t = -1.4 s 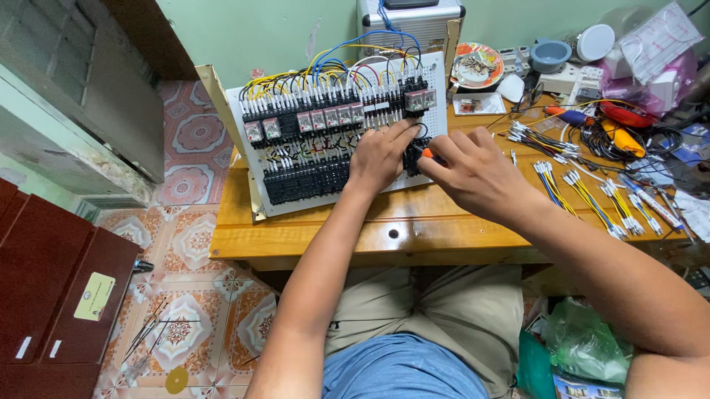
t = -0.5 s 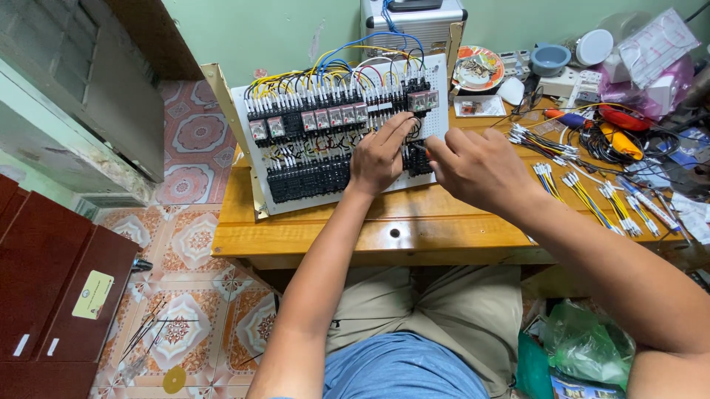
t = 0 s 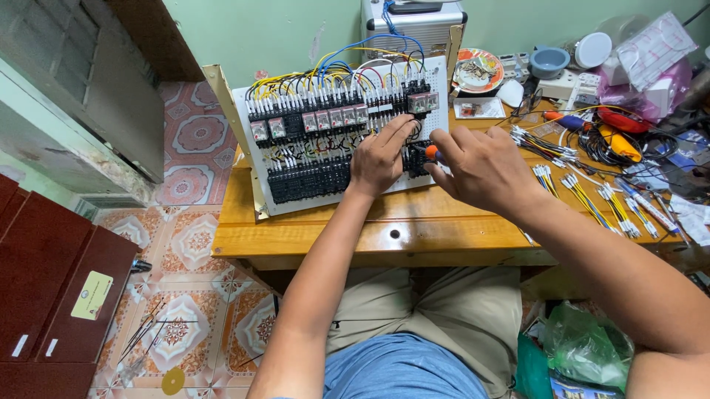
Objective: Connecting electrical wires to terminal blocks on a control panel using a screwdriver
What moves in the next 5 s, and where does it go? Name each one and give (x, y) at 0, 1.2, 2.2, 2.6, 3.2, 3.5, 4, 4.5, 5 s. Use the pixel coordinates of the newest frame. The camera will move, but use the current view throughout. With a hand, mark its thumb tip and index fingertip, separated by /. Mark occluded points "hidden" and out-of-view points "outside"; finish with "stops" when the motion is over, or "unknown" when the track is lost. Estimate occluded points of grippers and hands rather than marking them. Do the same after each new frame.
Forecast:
orange and blue screwdriver: (433, 153) (430, 153) (445, 151) (494, 158) (465, 189) (449, 199) (440, 204) (442, 211) (444, 214)
short black wire with white ends: hidden hidden hidden (431, 165) (428, 186) (413, 190) (406, 199) (402, 208) (402, 208)
left hand: (394, 139)/(418, 122) (394, 140)/(418, 122) (396, 139)/(413, 124) (412, 157)/(416, 149) (412, 193)/(417, 187) (401, 184)/(399, 175) (390, 178)/(394, 182) (383, 182)/(387, 189) (378, 188)/(386, 200)
right hand: (433, 163)/(434, 134) (431, 161)/(433, 138) (446, 148)/(458, 138) (467, 166)/(478, 146) (437, 190)/(438, 187) (426, 205)/(425, 198) (418, 212)/(417, 208) (417, 214)/(417, 215) (419, 213)/(418, 215)

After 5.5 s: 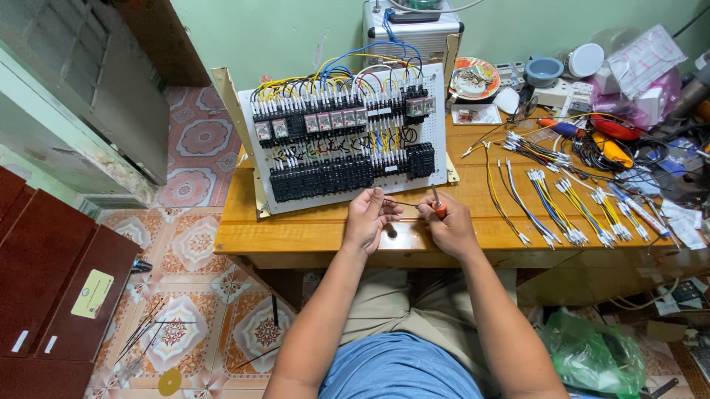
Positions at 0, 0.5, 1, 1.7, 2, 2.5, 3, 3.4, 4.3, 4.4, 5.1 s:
left hand: (378, 187)/(386, 196) (377, 186)/(379, 194) (392, 193)/(386, 191) (386, 190)/(388, 196) (387, 191)/(385, 193) (383, 191)/(382, 195) (378, 190)/(380, 189) (381, 191)/(384, 190) (376, 188)/(384, 194) (378, 189)/(384, 194) (385, 192)/(381, 194)

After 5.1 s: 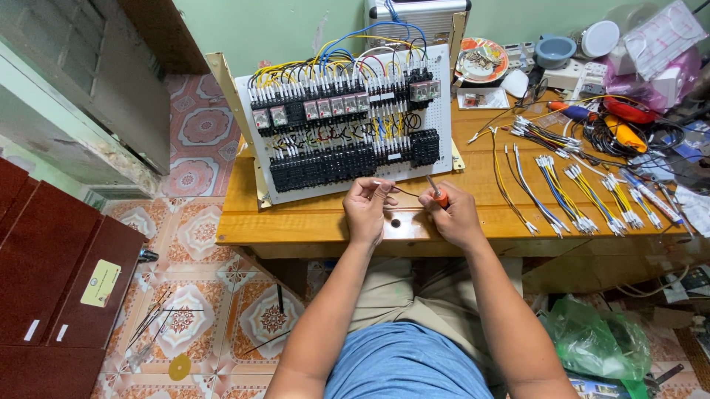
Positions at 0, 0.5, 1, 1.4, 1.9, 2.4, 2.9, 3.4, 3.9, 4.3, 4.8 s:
orange and blue screwdriver: (440, 197) (440, 197) (437, 198) (435, 200) (432, 204) (433, 199) (523, 118) (522, 74) (512, 67) (547, 85) (490, 110)
left hand: (388, 180)/(383, 183) (398, 185)/(392, 182) (399, 186)/(393, 183) (408, 192)/(400, 186) (409, 194)/(400, 189) (411, 192)/(407, 190) (395, 191)/(385, 180) (376, 182)/(373, 180) (368, 183)/(365, 181) (382, 181)/(381, 181) (408, 124)/(411, 120)
right hand: (420, 197)/(424, 201) (420, 197)/(423, 201) (419, 200)/(421, 199) (420, 202)/(421, 203) (416, 207)/(418, 207) (418, 204)/(419, 198) (497, 125)/(503, 117) (505, 90)/(511, 83) (499, 83)/(504, 75) (530, 102)/(542, 91) (490, 112)/(506, 107)

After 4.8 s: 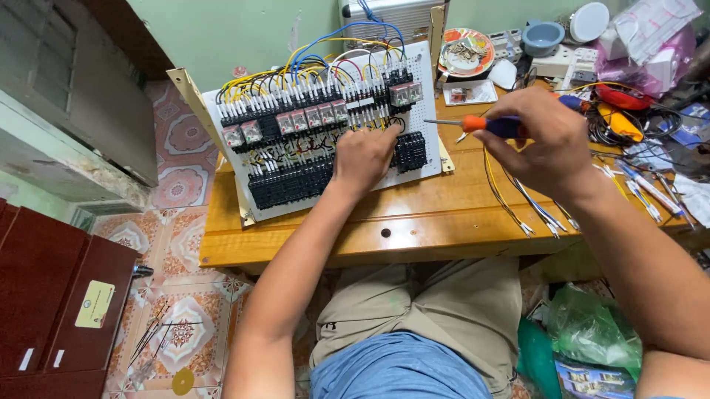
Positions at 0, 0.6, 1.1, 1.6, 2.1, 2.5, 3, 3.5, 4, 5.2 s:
orange and blue screwdriver: (475, 124) (416, 109) (410, 106) (411, 101) (405, 106) stops
right hand: (476, 126)/(492, 120) (417, 111)/(421, 109) (411, 109)/(412, 110) (398, 108)/(418, 95) (407, 106)/(405, 92) (403, 118)/(406, 110) (393, 116)/(406, 104) (423, 119)/(405, 112) (417, 112)/(410, 90) (404, 114)/(413, 90)

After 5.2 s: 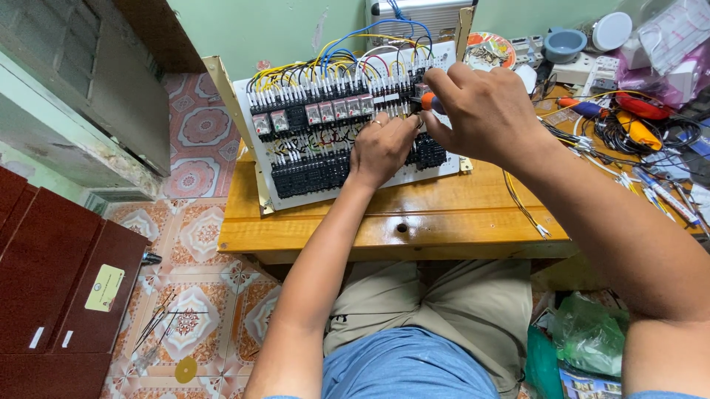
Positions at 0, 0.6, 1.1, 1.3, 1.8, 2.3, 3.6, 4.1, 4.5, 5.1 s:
orange and blue screwdriver: (428, 101) (428, 101) (428, 102) (429, 102) (448, 137) (443, 157) (439, 162) (433, 163) stops
left hand: (414, 125)/(414, 123) (406, 125)/(416, 119) (404, 125)/(413, 115) (401, 128)/(413, 113) (404, 126)/(417, 113) (405, 125)/(421, 110) (406, 127)/(424, 120) stops
right hand: (426, 108)/(436, 84) (432, 107)/(435, 85) (430, 102)/(436, 89) (428, 105)/(438, 92) (455, 138)/(464, 131) (450, 160)/(459, 156) (438, 172)/(450, 160) (437, 168)/(437, 162) (441, 172)/(440, 171) (431, 170)/(428, 158)

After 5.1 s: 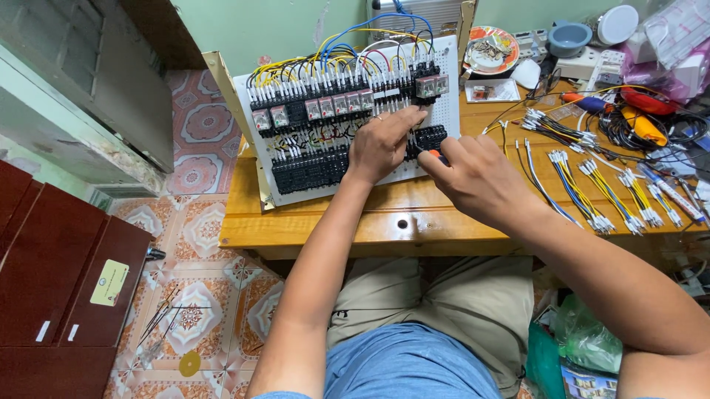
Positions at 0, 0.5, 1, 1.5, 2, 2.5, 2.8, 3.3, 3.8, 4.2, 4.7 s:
left hand: (404, 125)/(427, 114) (405, 125)/(426, 114) (395, 118)/(418, 102) stops
right hand: (432, 165)/(428, 154) (439, 166)/(431, 163) (442, 166)/(439, 151) (434, 162)/(433, 136) (437, 157)/(435, 143) (438, 160)/(439, 139) (438, 161)/(438, 138) (439, 163)/(435, 141) (436, 160)/(436, 142) (438, 163)/(434, 141) (438, 159)/(448, 158)

